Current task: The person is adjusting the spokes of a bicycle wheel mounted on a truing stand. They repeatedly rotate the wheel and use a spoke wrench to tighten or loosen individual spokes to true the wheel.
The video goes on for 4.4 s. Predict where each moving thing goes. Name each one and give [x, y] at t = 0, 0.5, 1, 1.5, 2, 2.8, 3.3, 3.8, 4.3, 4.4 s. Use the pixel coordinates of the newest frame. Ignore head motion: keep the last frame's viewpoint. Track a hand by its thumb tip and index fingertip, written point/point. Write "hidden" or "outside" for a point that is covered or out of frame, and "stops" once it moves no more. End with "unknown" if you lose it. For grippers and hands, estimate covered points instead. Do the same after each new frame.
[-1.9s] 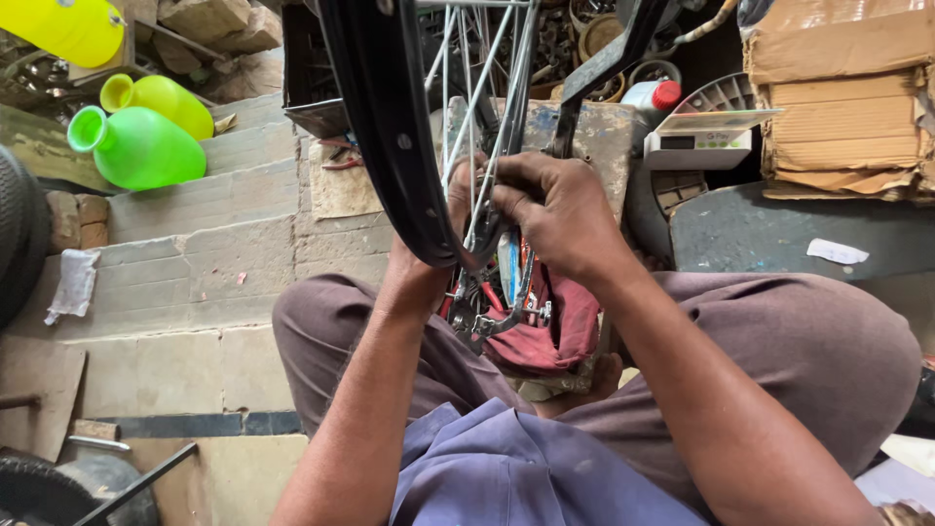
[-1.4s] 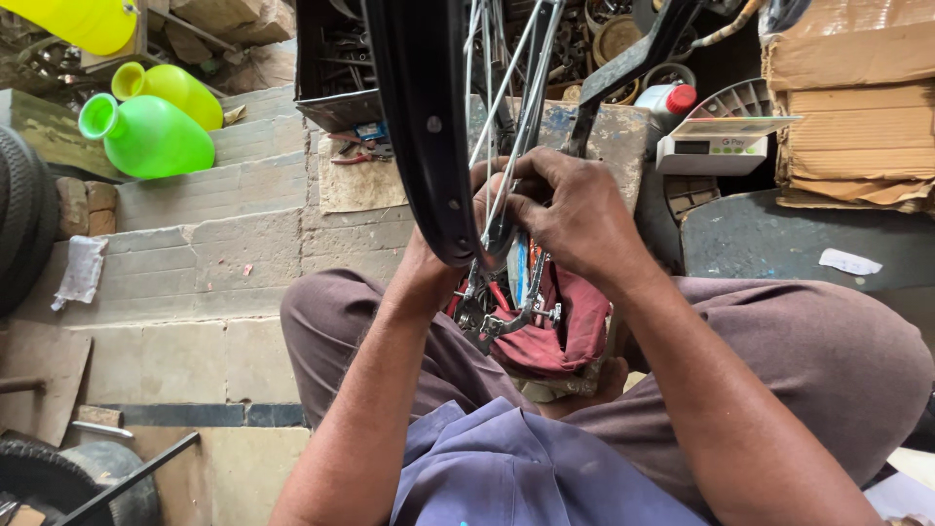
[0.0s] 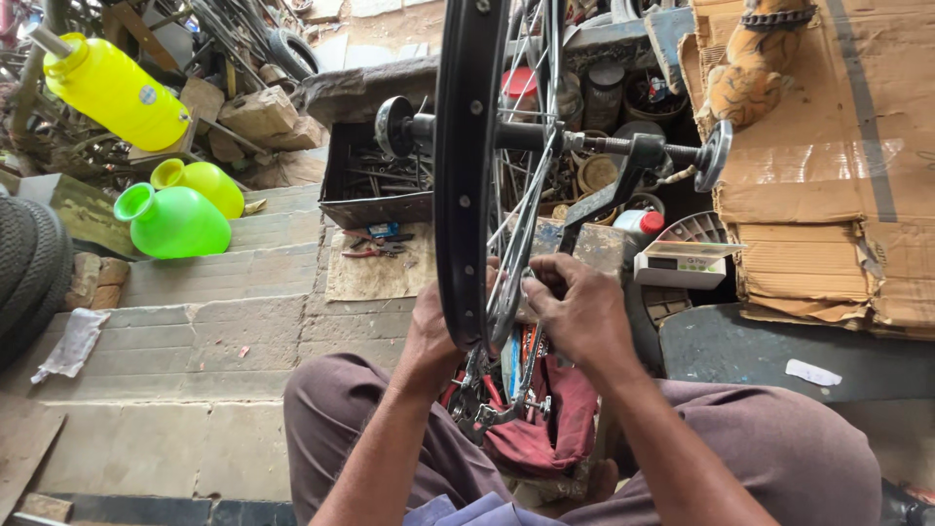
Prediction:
black-rimmed spoked bicycle wheel: [479, 153] [481, 160] [478, 179] [463, 193] [471, 193] [482, 202] [481, 228] stops
small round metal spoke wrench: [527, 278] [508, 285] [513, 273] [509, 284] [539, 255] [567, 253] [549, 270] stops
left hand: [497, 290]/[500, 273] [504, 293]/[510, 272] [503, 288]/[489, 260] [496, 279]/[508, 272] [489, 253]/[481, 231] [473, 263]/[480, 234] [395, 345]/[391, 334] [460, 337]/[460, 333] [494, 341]/[490, 322] [494, 339]/[489, 317]
right hand: [529, 286]/[533, 269] [503, 297]/[506, 280] [507, 285]/[517, 260] [513, 296]/[504, 272] [545, 255]/[544, 236] [570, 251]/[571, 232] [556, 272]/[556, 251] [549, 274]/[548, 252] stops

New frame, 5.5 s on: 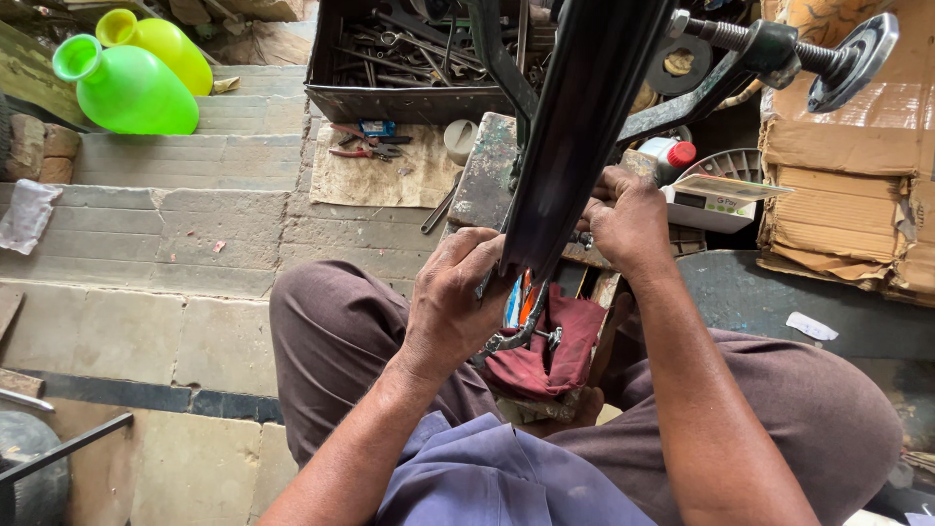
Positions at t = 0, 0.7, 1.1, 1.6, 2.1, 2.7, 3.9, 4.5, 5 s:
black-rimmed spoked bicycle wheel: [584, 110] [584, 110] [584, 110] [584, 110] [584, 110] [579, 123] [545, 109] [553, 118] [531, 112]
left hand: [515, 272]/[517, 234] [510, 276]/[513, 237] [511, 274]/[512, 236] [513, 274]/[512, 236] [513, 273]/[512, 235] [521, 270]/[509, 237] [537, 208]/[535, 178] [548, 212]/[542, 170] [510, 183]/[514, 164]
right hand: [583, 202]/[575, 182] [581, 207]/[578, 186] [587, 206]/[581, 187] [584, 205]/[581, 187] [585, 207]/[579, 191] [582, 202]/[582, 185] [550, 218]/[547, 197] [555, 218]/[554, 192] [576, 179]/[577, 161]

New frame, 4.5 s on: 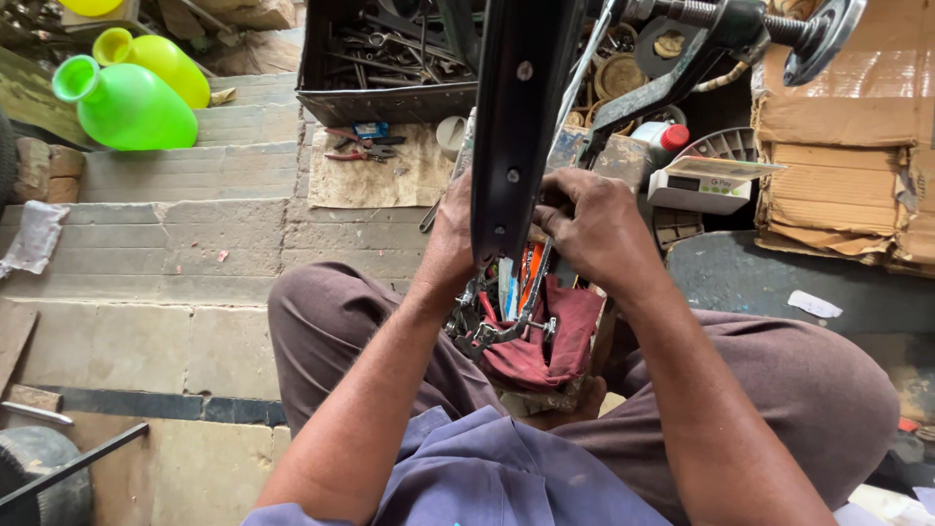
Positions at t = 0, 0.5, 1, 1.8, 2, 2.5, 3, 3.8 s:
black-rimmed spoked bicycle wheel: [523, 110] [495, 106] [496, 109] [492, 115] [485, 114] [503, 114] [496, 117] [517, 110]
small round metal spoke wrench: hidden [557, 151] [532, 191] [530, 201] [540, 179] [565, 158] [530, 203] [559, 186]
left hand: [532, 204]/[523, 162] [490, 177]/[494, 158] [510, 204]/[514, 168] [514, 214]/[510, 170] [512, 205]/[514, 162] [509, 194]/[509, 171] [514, 202]/[520, 166] [348, 61]/[446, 91]
right hand: [541, 209]/[538, 183] [561, 168]/[561, 150] [539, 204]/[538, 181] [532, 196]/[528, 177] [549, 174]/[545, 152] [567, 166]/[573, 144] [532, 193]/[531, 179] [569, 189]/[566, 168]

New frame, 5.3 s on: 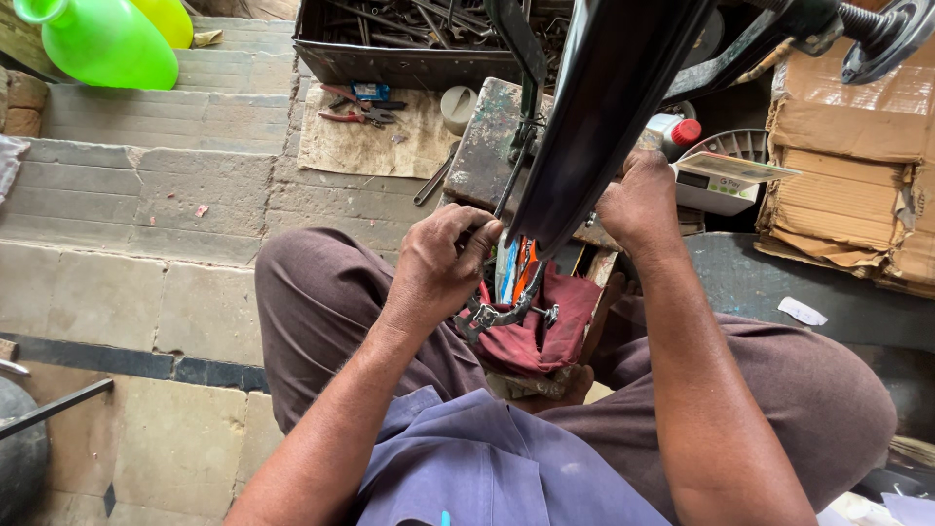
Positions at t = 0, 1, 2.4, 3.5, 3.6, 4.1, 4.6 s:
left hand: [496, 225]/[492, 222] [510, 232]/[508, 197] [512, 251]/[511, 209] [514, 254]/[520, 218] stops
right hand: [579, 178]/[584, 172] [581, 178]/[583, 166] [580, 188]/[583, 172] [580, 193]/[583, 178] stops

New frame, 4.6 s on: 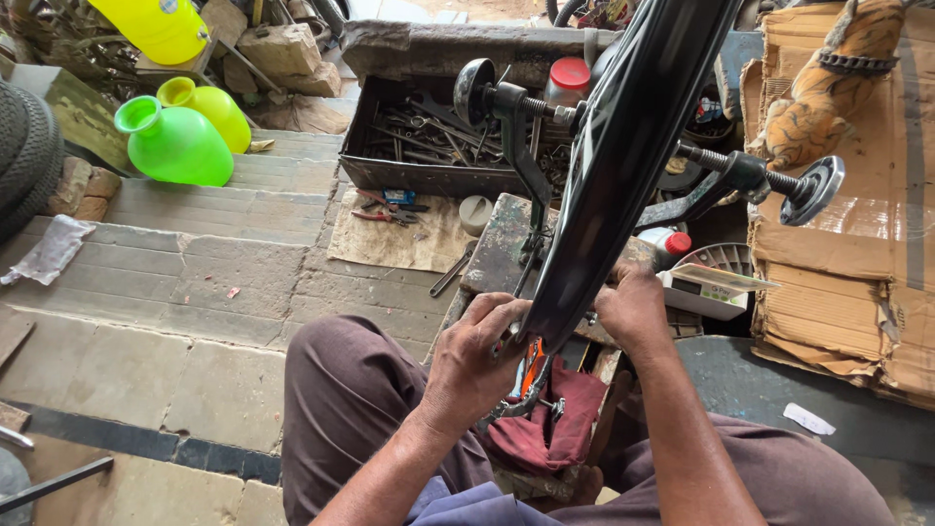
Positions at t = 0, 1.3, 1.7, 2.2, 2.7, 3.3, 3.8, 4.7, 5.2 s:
black-rimmed spoked bicycle wheel: [625, 146] [625, 146] [625, 146] [640, 122] [629, 140] [635, 183] [600, 198] [576, 173] [591, 169]
left hand: [529, 338]/[533, 307] [528, 338]/[532, 307] [528, 342]/[532, 311] [528, 340]/[529, 306] [562, 371]/[524, 285] [536, 321]/[535, 298] [533, 344]/[537, 307] [564, 289]/[560, 279] [570, 284]/[564, 245]
right hand: [589, 290]/[589, 274] [589, 287]/[592, 279] [586, 282]/[597, 280] [597, 280]/[602, 276] [595, 287]/[604, 278] [600, 275]/[605, 267] [592, 282]/[589, 264] [569, 301]/[565, 281] [561, 299]/[555, 280]

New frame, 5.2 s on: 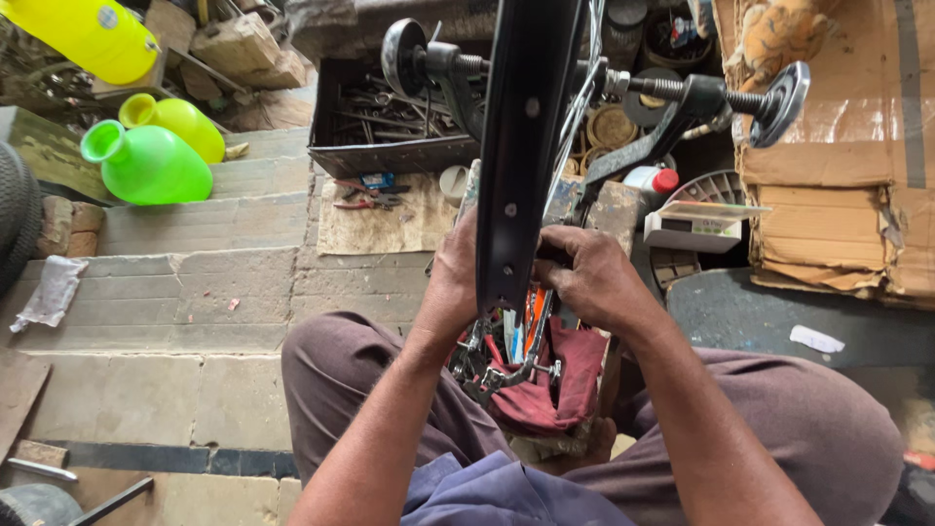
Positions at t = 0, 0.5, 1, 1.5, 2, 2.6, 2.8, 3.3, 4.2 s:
black-rimmed spoked bicycle wheel: [529, 131] [496, 134] [525, 134] [537, 134] [532, 134] [521, 141] [529, 139] [497, 144] [559, 100]
left hand: [532, 256]/[519, 216] [504, 236]/[510, 216] [521, 262]/[531, 244] [538, 260]/[517, 229] [486, 275]/[524, 258] [510, 282]/[507, 267] [516, 257]/[519, 245] [506, 278]/[517, 258] [506, 256]/[496, 249]
right hand: [530, 271]/[522, 253] [542, 240]/[542, 209] [533, 246]/[530, 228] [554, 231]/[550, 220] [539, 232]/[532, 224] [537, 228]/[533, 224] [554, 211]/[540, 217] [542, 218]/[541, 209] [545, 255]/[537, 273]

